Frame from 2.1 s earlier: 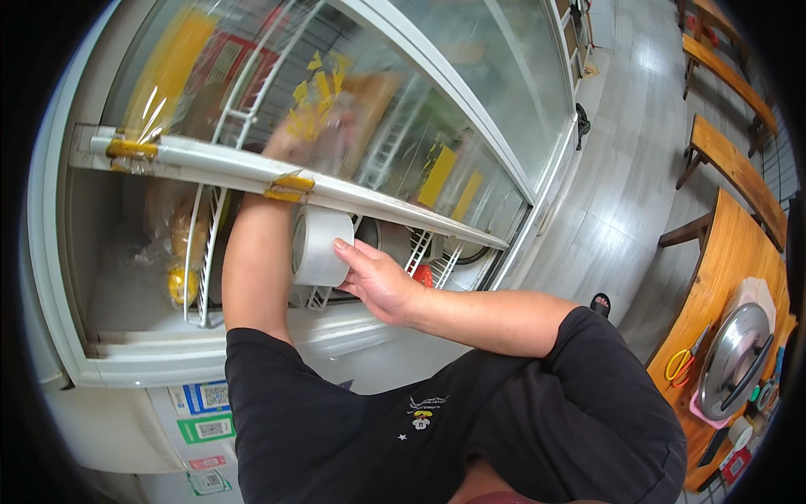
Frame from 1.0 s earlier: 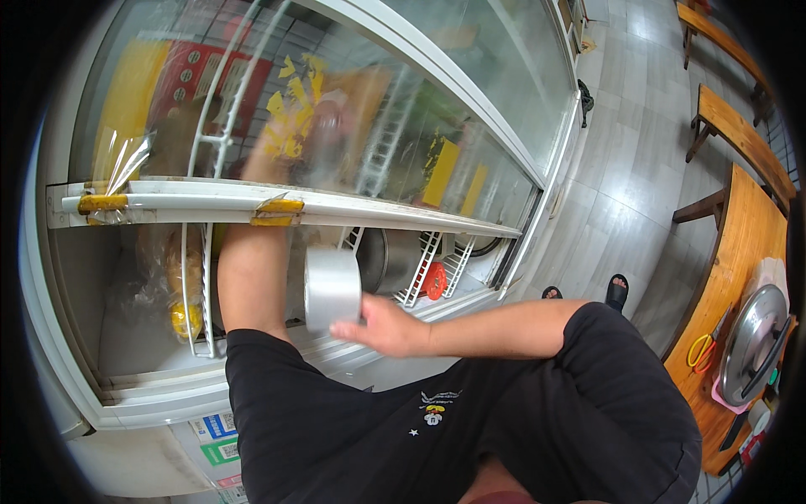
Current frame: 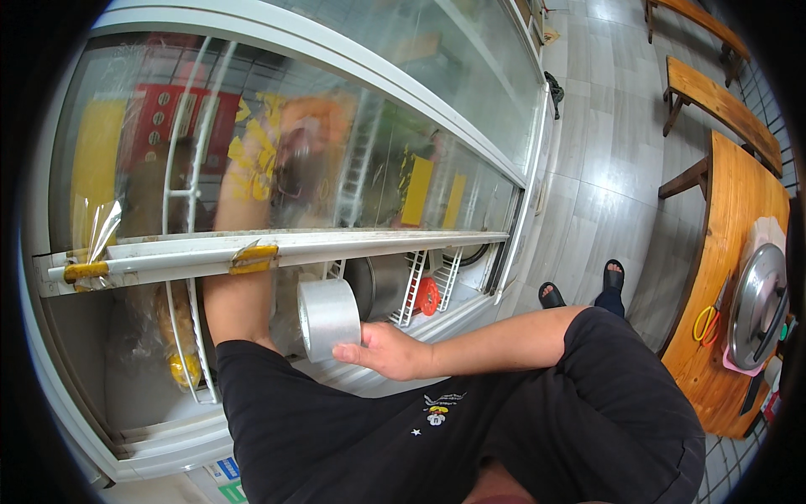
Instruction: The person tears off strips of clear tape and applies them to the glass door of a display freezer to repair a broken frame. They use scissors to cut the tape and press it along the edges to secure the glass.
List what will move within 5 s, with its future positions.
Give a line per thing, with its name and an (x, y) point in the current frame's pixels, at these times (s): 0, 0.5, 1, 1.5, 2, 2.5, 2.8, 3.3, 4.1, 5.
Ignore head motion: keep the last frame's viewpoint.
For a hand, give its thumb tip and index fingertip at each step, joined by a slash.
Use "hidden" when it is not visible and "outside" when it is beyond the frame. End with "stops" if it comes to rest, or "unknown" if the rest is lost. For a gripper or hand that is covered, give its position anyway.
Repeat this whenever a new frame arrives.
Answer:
roll of clear tape: (329, 319) (329, 327) (330, 327) (333, 328) (337, 328) (340, 329) (342, 326) (356, 305) (368, 307) (390, 193)
glass freezer door with yellow sticker scraps: (300, 154) (300, 154) (300, 154) (300, 154) (300, 154) (300, 154) (300, 154) (300, 154) (300, 154) (314, 125)
left hand: (326, 106)/(338, 107) (297, 80)/(338, 99) (239, 100)/(323, 88) (229, 115)/(319, 74) (236, 159)/(318, 147) (232, 210)/(304, 196) (239, 227)/(307, 205) (253, 182)/(322, 146) (260, 226)/(315, 180) (369, 226)/(350, 212)
right hand: (333, 352)/(327, 346) (334, 360)/(327, 354) (335, 360)/(327, 352) (337, 361)/(333, 359) (344, 357)/(330, 356) (345, 348)/(337, 354) (346, 343)/(337, 350) (367, 307)/(359, 322) (387, 298)/(369, 312) (412, 140)/(395, 171)

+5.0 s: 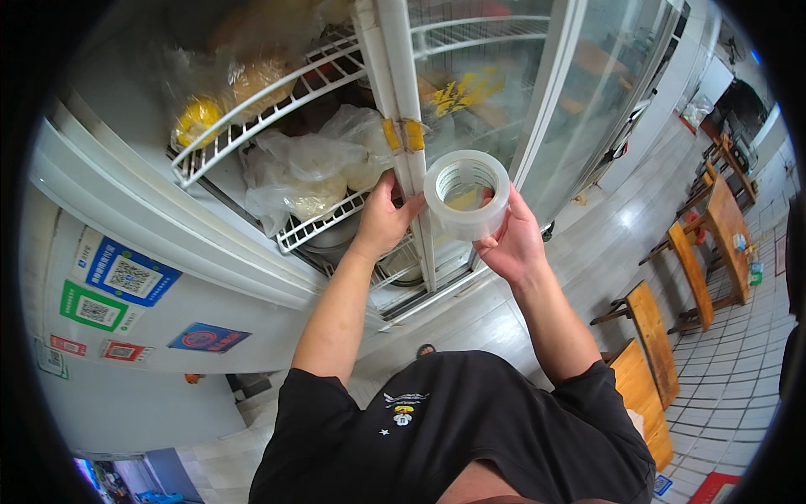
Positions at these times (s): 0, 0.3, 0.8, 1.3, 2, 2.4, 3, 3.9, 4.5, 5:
roll of clear tape: (467, 193) (468, 192) (462, 189) (462, 192) (370, 244) (486, 230) (510, 159) (501, 165) (486, 170) (487, 201)
glass freezer door with yellow sticker scraps: (476, 113) (474, 108) (471, 108) (473, 108) (390, 137) stops
left hand: (424, 195)/(414, 174) (426, 195)/(413, 174) (437, 199)/(407, 169) (436, 193)/(410, 174) (361, 230)/(335, 216) (356, 232)/(346, 229) (356, 245)/(313, 242) (416, 216)/(379, 198) (435, 211)/(419, 175) (434, 208)/(425, 172)
right hand: (511, 183)/(486, 187) (521, 189)/(500, 171) (491, 193)/(484, 149) (489, 223)/(477, 169) (407, 280)/(401, 248) (515, 264)/(509, 219) (498, 184)/(514, 160) (479, 191)/(509, 173) (466, 193)/(484, 163) (492, 217)/(477, 157)

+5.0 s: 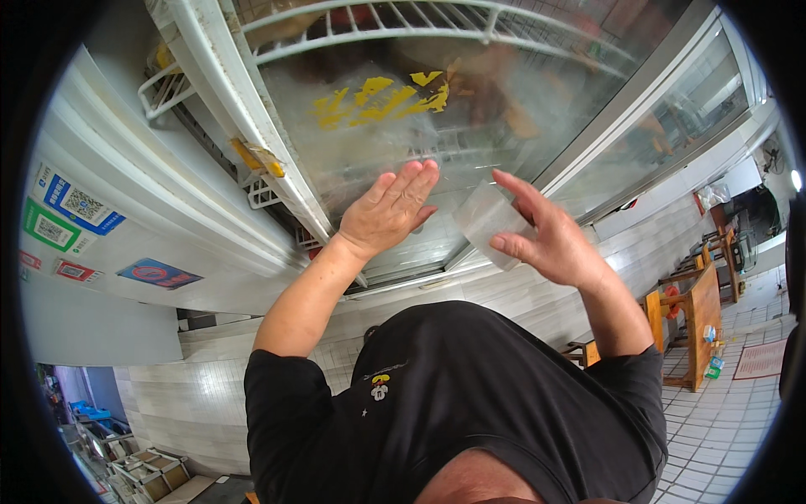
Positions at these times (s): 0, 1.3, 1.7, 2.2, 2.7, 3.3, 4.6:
roll of clear tape: (492, 226) (532, 182) stops
left hand: (430, 207)/(435, 167) (452, 206)/(467, 166) (476, 197)/(506, 162) (399, 213)/(379, 176) (466, 203)/(475, 165) (471, 193)/(485, 156) (401, 212)/(382, 178)
right hand: (493, 245)/(499, 172) (505, 230)/(536, 206) (515, 228)/(534, 197) (511, 224)/(524, 190) (507, 226)/(537, 202) (502, 226)/(522, 195) (505, 227)/(523, 194)

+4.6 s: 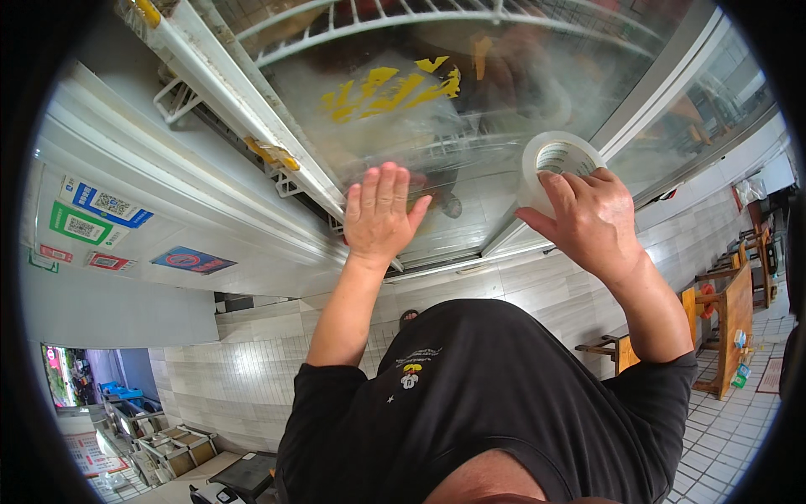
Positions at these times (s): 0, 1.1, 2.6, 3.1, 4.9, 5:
roll of clear tape: (560, 168) (527, 143) (555, 184) (563, 186) (572, 236) (573, 241)
left hand: (429, 198)/(406, 165) (477, 161)/(507, 160) (511, 163)/(521, 156) (516, 172)/(527, 160) (562, 205)/(558, 192) (565, 212)/(561, 199)
right hand: (532, 215)/(549, 182) (518, 194)/(522, 195) (481, 472)/(485, 477) (476, 438)/(493, 435) (630, 155)/(603, 125) (638, 164)/(612, 133)

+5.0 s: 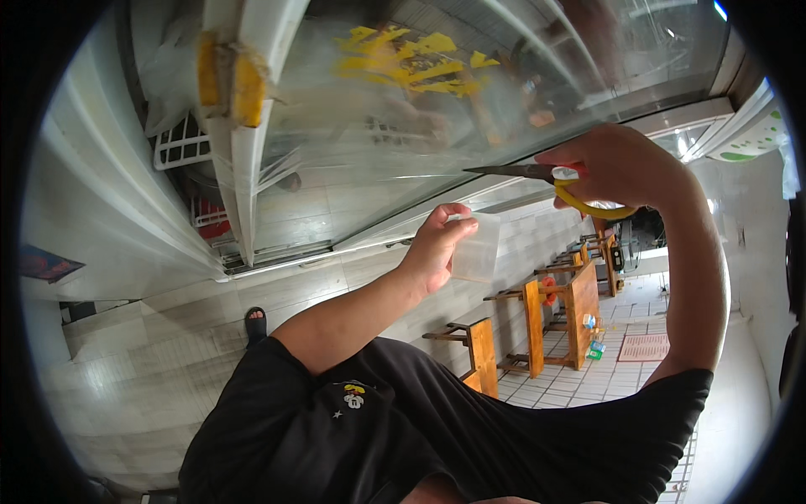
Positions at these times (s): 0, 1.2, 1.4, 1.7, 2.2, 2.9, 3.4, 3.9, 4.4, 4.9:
roll of clear tape: (474, 246) (436, 292) (419, 293) (324, 283) (243, 317) (310, 337) (326, 343) (363, 310) (402, 290) (414, 280)
yellow-handled scissors: (557, 180) (396, 440) hidden hidden hidden hidden hidden hidden hidden hidden
glass freezer door with yellow sticker scraps: (435, 88) (435, 88) (435, 88) (435, 88) (435, 88) (435, 88) (435, 88) (435, 88) (352, 85) (298, 84)
left hand: (470, 219)/(463, 205) (418, 300)/(432, 278) (403, 306)/(411, 282) (313, 294)/(310, 268) (232, 320)/(217, 301) (297, 332)/(289, 309) (316, 337)/(307, 298) (294, 294)/(254, 247) (263, 196)/(229, 174) (230, 204)/(201, 182)
right hand: (568, 195)/(545, 162) (395, 443)/(393, 446) (413, 425)/(413, 428) (420, 265)/(401, 271) (469, 162)/(445, 164) (328, 331)/(320, 304) (341, 325)/(351, 319) (389, 307)/(387, 300) (424, 289)/(430, 285) (434, 280)/(441, 276)

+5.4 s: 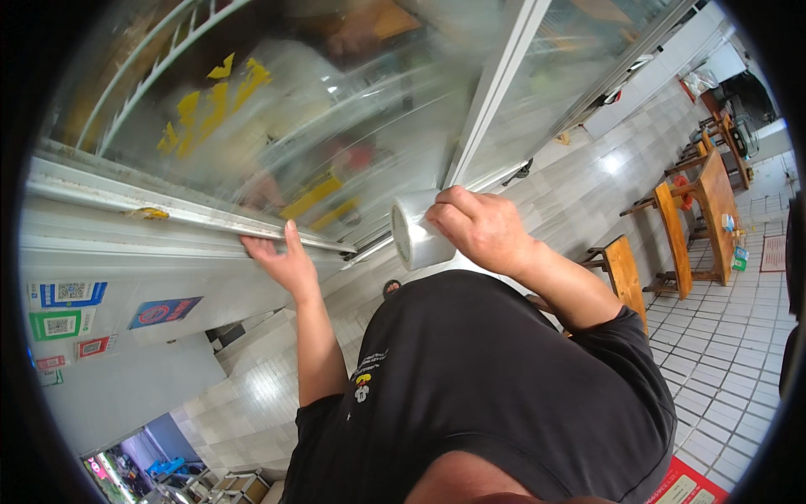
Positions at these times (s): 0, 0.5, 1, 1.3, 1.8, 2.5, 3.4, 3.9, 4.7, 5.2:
roll of clear tape: (422, 229) (392, 245) (374, 281) (343, 318) (243, 292) (266, 276) stops
left hand: (288, 226)/(249, 227) (421, 275)/(370, 225) (384, 293)/(353, 244) (355, 332)/(331, 279) (261, 281)/(245, 260) (260, 251)/(252, 252) stops
right hand: (445, 223)/(440, 215) (410, 227)/(412, 220) (418, 225)/(422, 221) (508, 135)/(511, 140) (470, 99)/(476, 98) (457, 94)/(466, 97) (452, 96)/(466, 102) (456, 94)/(468, 105) (425, 140)/(437, 99) (390, 156)/(410, 109)

